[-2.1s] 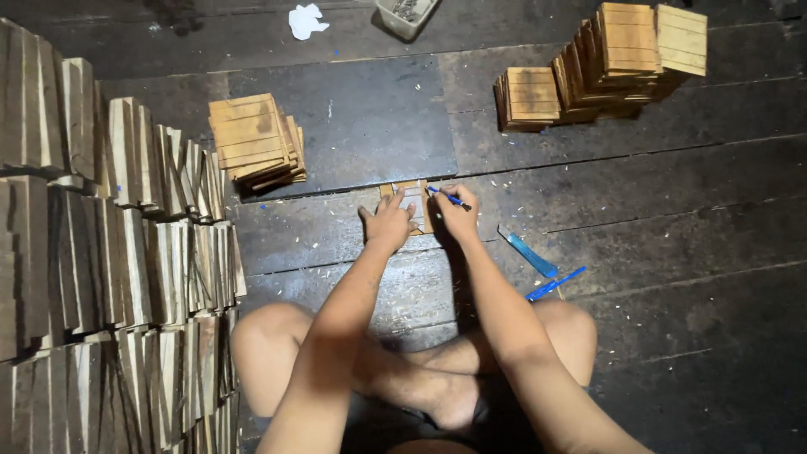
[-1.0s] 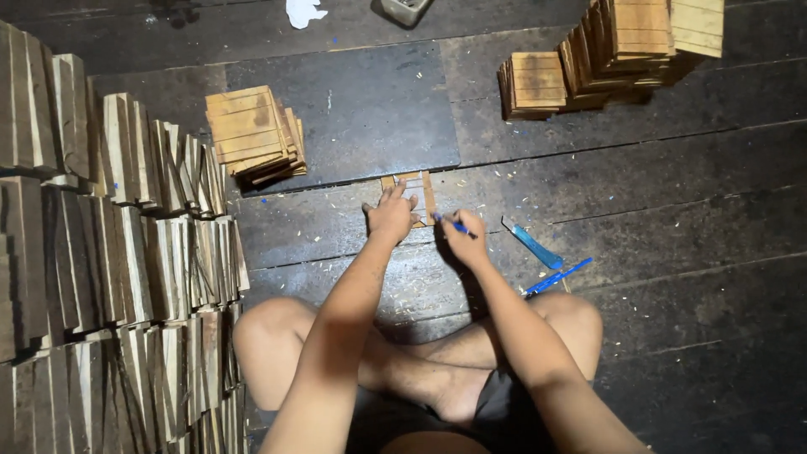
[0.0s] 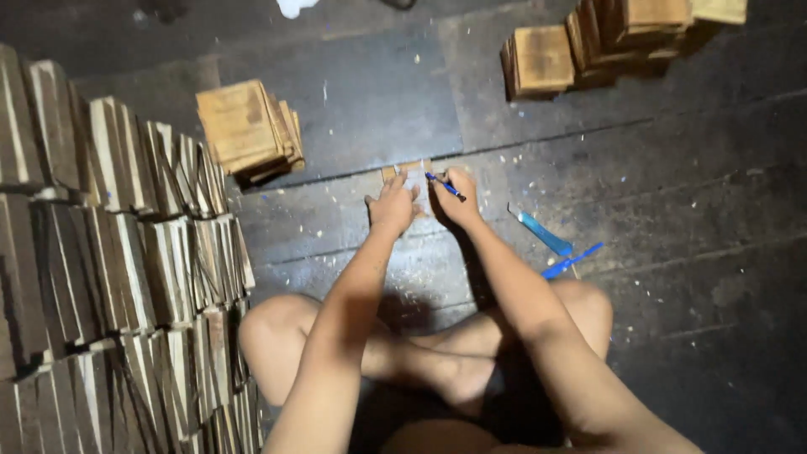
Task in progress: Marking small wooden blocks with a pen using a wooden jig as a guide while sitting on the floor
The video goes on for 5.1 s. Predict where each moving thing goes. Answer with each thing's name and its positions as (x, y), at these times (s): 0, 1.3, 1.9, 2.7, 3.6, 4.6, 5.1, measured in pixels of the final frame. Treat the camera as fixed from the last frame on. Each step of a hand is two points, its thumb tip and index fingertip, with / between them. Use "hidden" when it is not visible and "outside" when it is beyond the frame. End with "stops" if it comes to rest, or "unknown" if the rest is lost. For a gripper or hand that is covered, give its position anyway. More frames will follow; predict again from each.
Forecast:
blue pen with black end: (446, 187) (393, 169) (393, 189) (450, 174) (478, 222) (427, 235) (422, 237)
left hand: (417, 207)/(418, 192) (438, 194)/(438, 177) (432, 198)/(434, 201) (437, 198)/(438, 193) (400, 213)/(412, 209) (402, 206)/(369, 182) (402, 205)/(370, 181)
right hand: (435, 180)/(444, 185) (394, 193)/(395, 184) (384, 216)/(385, 195) (427, 177)/(438, 178) (468, 217)/(472, 212) (412, 227)/(420, 231) (409, 228)/(419, 234)

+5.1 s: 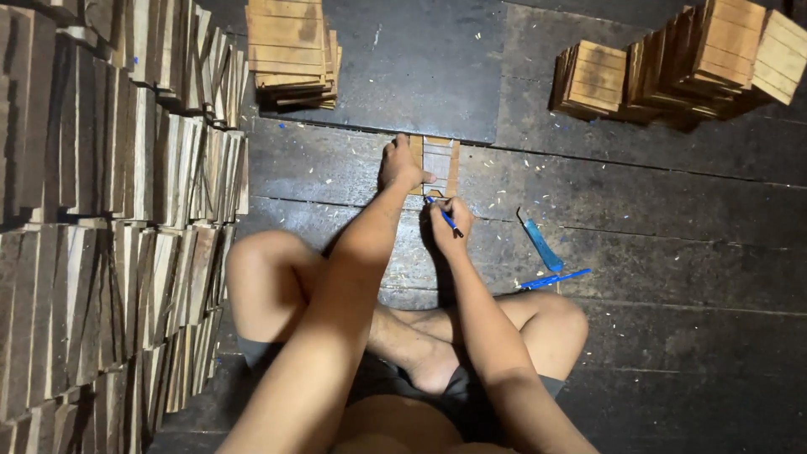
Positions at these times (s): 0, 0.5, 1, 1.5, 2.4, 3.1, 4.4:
blue pen with black end: (445, 217) (446, 215) (455, 213) (455, 217) (464, 150) (460, 121) (459, 131)
right hand: (435, 204)/(444, 213) (436, 204)/(445, 213) (447, 201)/(455, 211) (448, 205)/(455, 216) (452, 147)/(458, 147) (442, 129)/(448, 128) (439, 132)/(446, 134)

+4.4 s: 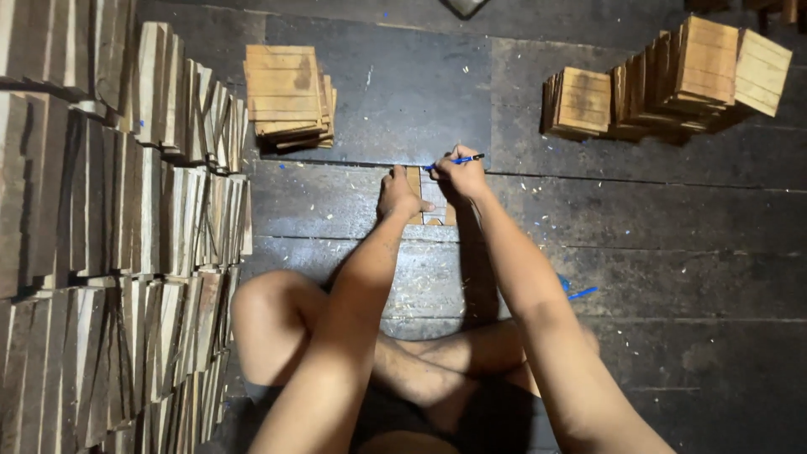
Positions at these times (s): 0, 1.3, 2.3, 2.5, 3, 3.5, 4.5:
blue pen with black end: (456, 161) (452, 138) (541, 269) (543, 266) (533, 261) (604, 115) (516, 208)
flat grey notched template: (434, 195) (436, 189) (503, 302) (503, 302) (503, 302) (491, 296) (465, 282)
square wooden block: (431, 195) (431, 195) (442, 198) (424, 198) (300, 68) (300, 83) (300, 83)
square wooden block with dark stain: (584, 100) (584, 100) (584, 100) (584, 100) (584, 100) (593, 95) (484, 194)
left hand: (432, 210)/(405, 176) (434, 203)/(407, 170) (469, 226)/(440, 183) (453, 234)/(422, 189) (349, 103)/(314, 76) (513, 293)/(509, 265) (456, 266)/(442, 250)
right hand: (437, 163)/(445, 165) (443, 152)/(446, 150) (527, 252)/(529, 251) (529, 249)/(531, 248) (526, 245)/(528, 234) (570, 119)/(606, 107) (476, 229)/(516, 206)

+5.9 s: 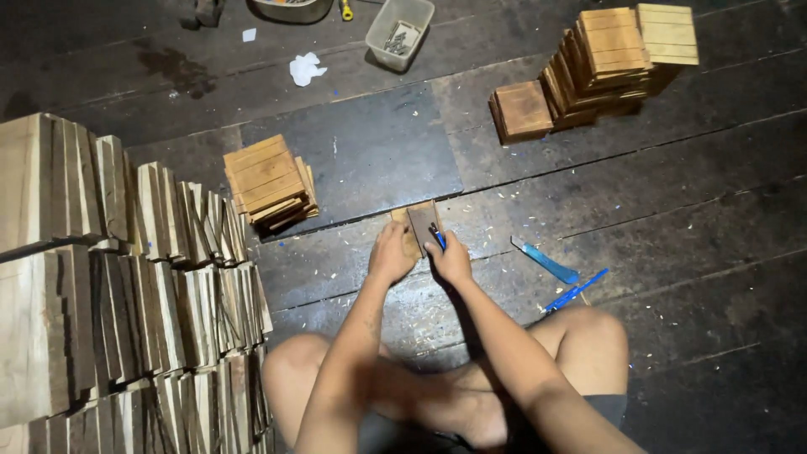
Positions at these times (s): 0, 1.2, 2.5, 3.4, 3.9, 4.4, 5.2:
blue pen with black end: (439, 237) (433, 241) (457, 256) (463, 240) (461, 250) (464, 222) (397, 201)
flat grey notched template: (424, 227) (415, 229) (414, 229) (423, 222) (426, 223) (409, 233) (407, 237)
left hand: (415, 256)/(409, 228) (426, 256)/(413, 231) (415, 229)/(416, 232) (422, 227)/(419, 230) (425, 244)/(420, 229) (446, 259)/(437, 247) (440, 245)/(433, 235)
right hand: (425, 243)/(438, 239) (430, 250)/(433, 237) (443, 251)/(449, 255) (450, 238)/(455, 240) (448, 248)/(456, 253) (448, 222)/(461, 217) (389, 213)/(394, 206)

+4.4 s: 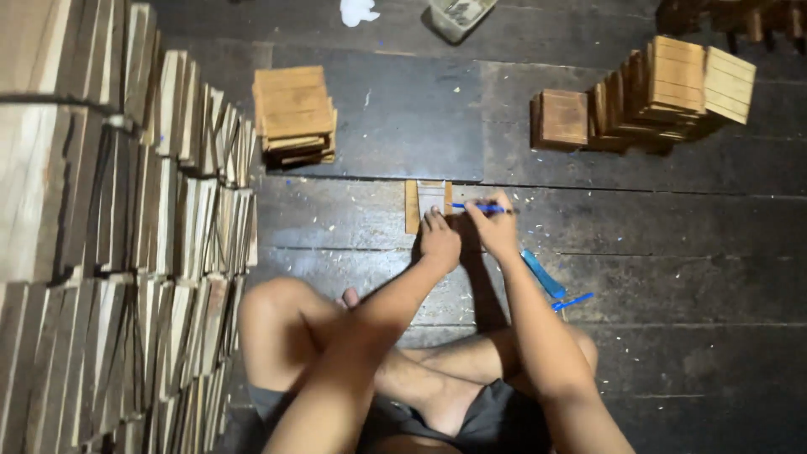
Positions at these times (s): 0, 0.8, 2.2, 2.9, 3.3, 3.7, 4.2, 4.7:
blue pen with black end: (484, 208) (421, 169) (414, 169) (412, 154) (493, 197) (452, 255) (437, 258) (448, 247)
left hand: (452, 240)/(446, 226) (446, 226)/(442, 214) (450, 222)/(453, 223) (453, 226)/(457, 228) (457, 236)/(456, 223) (428, 218)/(401, 195) stops
right hand: (469, 204)/(482, 203) (409, 179)/(416, 174) (408, 189)/(413, 183) (408, 170)/(415, 163) (476, 191)/(486, 193) (441, 247)/(445, 245) (425, 246)/(433, 252) (438, 237)/(445, 243)

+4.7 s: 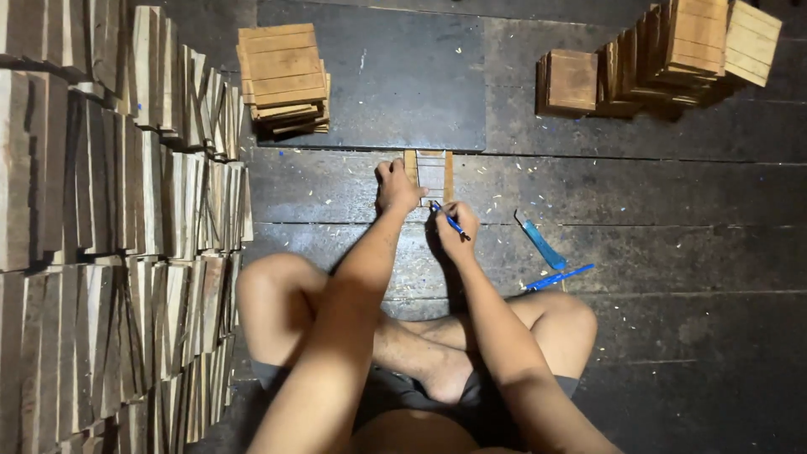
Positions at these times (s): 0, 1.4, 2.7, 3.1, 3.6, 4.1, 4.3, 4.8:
blue pen with black end: (451, 221) (445, 223) (446, 125) (449, 128) (446, 132) (447, 139) (448, 124) (448, 130)
right hand: (441, 210)/(449, 216) (439, 210)/(443, 220) (435, 139)/(439, 135) (442, 139)/(444, 137) (430, 141)/(436, 138) (430, 140)/(438, 142) (434, 137)/(439, 133) (437, 140)/(438, 138)

